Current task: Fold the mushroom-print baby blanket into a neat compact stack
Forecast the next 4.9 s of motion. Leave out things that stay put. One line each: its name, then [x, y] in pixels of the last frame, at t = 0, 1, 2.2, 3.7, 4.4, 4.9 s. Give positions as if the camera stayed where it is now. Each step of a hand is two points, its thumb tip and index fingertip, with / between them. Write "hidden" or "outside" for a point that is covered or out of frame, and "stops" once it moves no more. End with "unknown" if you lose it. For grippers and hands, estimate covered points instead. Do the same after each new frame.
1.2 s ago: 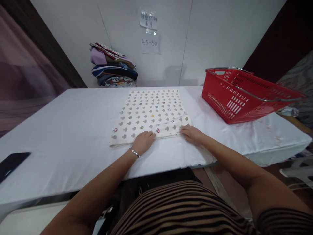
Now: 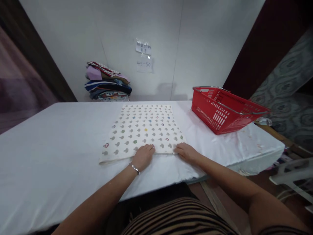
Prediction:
left hand: [152, 153]/[154, 153] [170, 151]/[172, 151] [174, 151]/[174, 150] [175, 150]/[178, 145] [177, 148]/[182, 144] [178, 148]/[183, 144]
right hand: [180, 153]/[174, 153] [177, 128]/[179, 131] [183, 133]/[183, 133] [188, 142]/[185, 143] [187, 142]/[184, 142] [187, 140]/[184, 142]

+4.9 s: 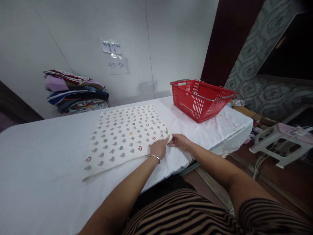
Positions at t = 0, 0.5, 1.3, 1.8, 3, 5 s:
left hand: [164, 145]/[169, 139] [168, 140]/[168, 141] [169, 140]/[169, 137] [170, 140]/[170, 141] [102, 178]/[113, 164] [70, 181]/[77, 182]
right hand: [172, 135]/[169, 138] [171, 135]/[171, 137] [171, 136]/[171, 138] [170, 135]/[171, 138] [174, 143]/[178, 145] [166, 142]/[164, 136]

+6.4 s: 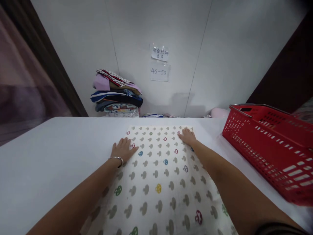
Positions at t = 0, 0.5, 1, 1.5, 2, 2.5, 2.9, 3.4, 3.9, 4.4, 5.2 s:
white mushroom-print baby blanket: [157, 175] [157, 175] [157, 175] [157, 175] [157, 175] [160, 178] [160, 172] [162, 177] [161, 177] [164, 180] [166, 181]
left hand: [137, 147]/[131, 140] [144, 138]/[138, 132] [145, 138]/[141, 132] [121, 199]/[124, 176] outside/[129, 203] outside/[221, 222] [203, 205]/[204, 194] [223, 219]/[216, 214] [209, 199]/[207, 193] [225, 207]/[218, 205] [231, 213]/[226, 214]
right hand: [179, 134]/[182, 130] [173, 132]/[176, 127] [161, 132]/[163, 128] [188, 178]/[188, 163] [221, 176]/[214, 167] [243, 220]/[237, 204] [235, 229]/[231, 217] [226, 205]/[227, 210] [228, 212]/[230, 215] [231, 218]/[227, 215] [235, 223]/[232, 223]

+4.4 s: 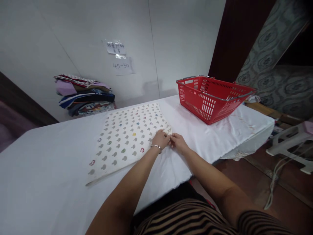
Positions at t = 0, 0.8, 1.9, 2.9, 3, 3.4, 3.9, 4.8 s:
left hand: [169, 135]/[168, 137] [170, 135]/[170, 138] [167, 137]/[167, 130] [166, 135]/[167, 136] [169, 135]/[170, 137] [170, 135]/[173, 136] stops

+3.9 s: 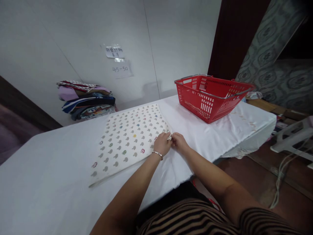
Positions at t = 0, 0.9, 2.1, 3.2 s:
left hand: [169, 140]/[171, 134] [169, 138]/[171, 135] [172, 141]/[173, 137] [173, 145]/[175, 142]
right hand: [171, 135]/[173, 138] [171, 137]/[173, 136] [171, 135]/[174, 137] [177, 140]/[176, 133]

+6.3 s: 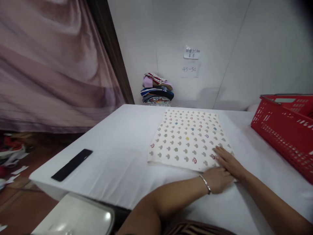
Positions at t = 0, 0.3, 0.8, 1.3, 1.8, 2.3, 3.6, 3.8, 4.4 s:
right hand: [215, 156]/[212, 149] [216, 158]/[213, 150] [216, 158]/[213, 149] [215, 157]/[213, 149] [216, 158]/[213, 150] [214, 157]/[213, 149] [205, 166]/[200, 165] [205, 170]/[200, 169] [203, 170]/[199, 168]

